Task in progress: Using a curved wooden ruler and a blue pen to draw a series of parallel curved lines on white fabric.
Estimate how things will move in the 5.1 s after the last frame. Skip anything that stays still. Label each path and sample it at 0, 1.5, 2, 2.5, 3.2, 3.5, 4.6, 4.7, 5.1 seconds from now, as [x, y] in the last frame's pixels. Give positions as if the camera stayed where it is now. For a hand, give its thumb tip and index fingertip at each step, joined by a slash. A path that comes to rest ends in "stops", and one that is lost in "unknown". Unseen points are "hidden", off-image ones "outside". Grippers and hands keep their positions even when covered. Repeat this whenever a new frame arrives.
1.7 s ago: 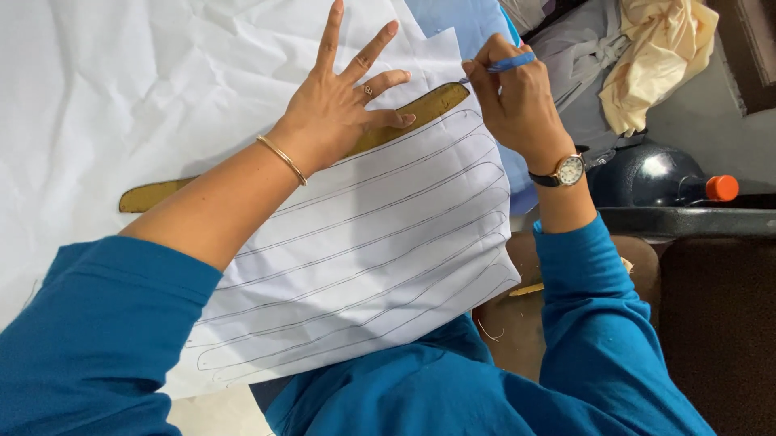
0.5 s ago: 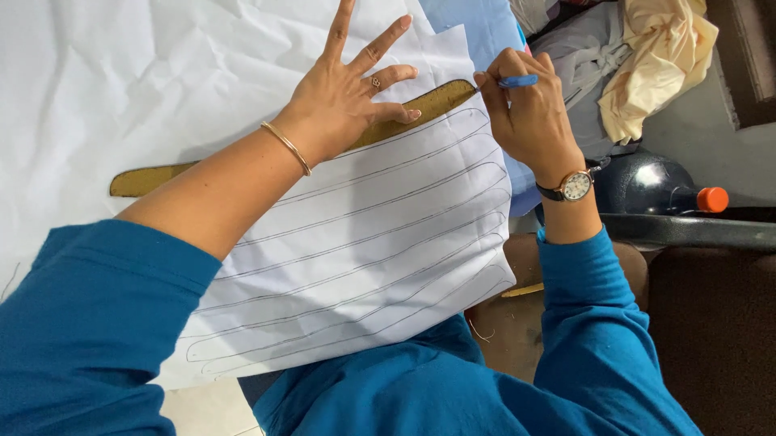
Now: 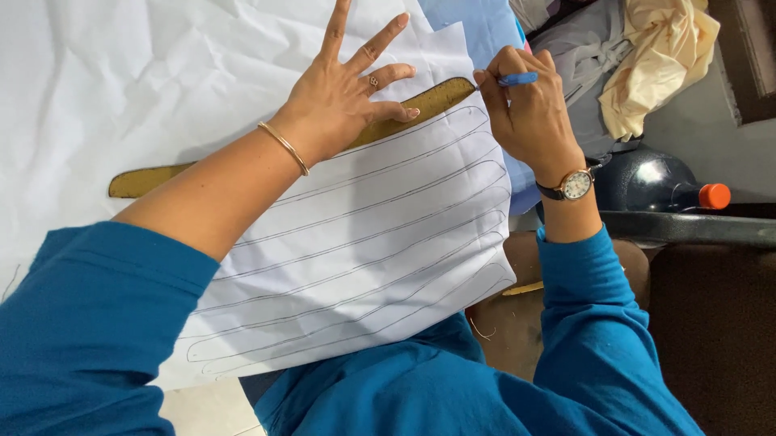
curved wooden ruler: [364, 136] [360, 136] [367, 132] [361, 134] [255, 102] outside stops
blue pen: [509, 80] [452, 99] [478, 83] [517, 55] [462, 148] [462, 148] [305, 148] [204, 158] [125, 134]
left hand: [351, 111]/[422, 116] [345, 120]/[421, 113] [350, 113]/[415, 116] [348, 108]/[419, 116] [299, 78]/[297, 47] [67, 128]/[107, 67] [80, 196]/[4, 131] [79, 197]/[5, 130] [88, 192]/[6, 130]
right hand: [482, 72]/[499, 89] [420, 100]/[429, 116] [446, 80]/[457, 102] [488, 50]/[493, 72] [444, 151]/[445, 143] [441, 151]/[446, 141] [260, 144]/[257, 129] [164, 168]/[153, 165] [101, 172]/[92, 170]

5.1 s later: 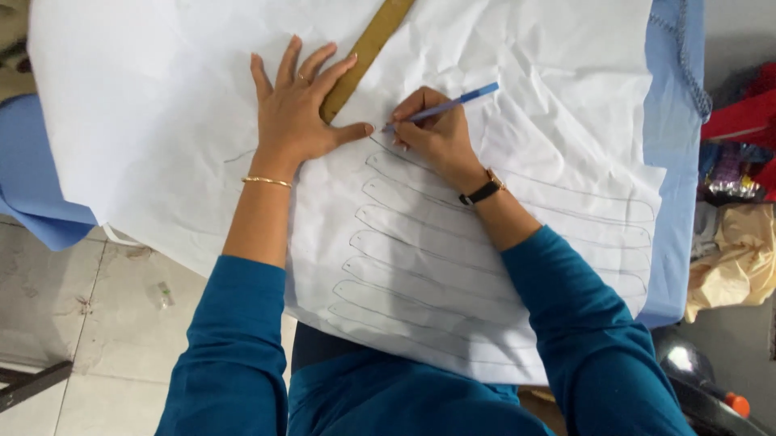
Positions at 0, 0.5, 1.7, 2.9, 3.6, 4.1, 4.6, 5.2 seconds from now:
curved wooden ruler: [380, 29] [380, 29] [432, 6] [545, 147] [539, 153] [533, 156] [527, 154] [538, 156]
blue pen: [441, 108] [436, 109] [552, 191] [692, 199] [684, 190] stops
left hand: [376, 127]/[354, 53] [376, 124]/[353, 52] [362, 99]/[370, 67] [510, 156]/[530, 131] [518, 171]/[525, 149] [514, 171]/[522, 153] [506, 173]/[512, 152] [514, 171]/[522, 155]
right hand: [395, 119]/[398, 115] [394, 124]/[394, 117] [542, 166]/[537, 151] [650, 181]/[699, 179] [654, 172]/[704, 174] stops

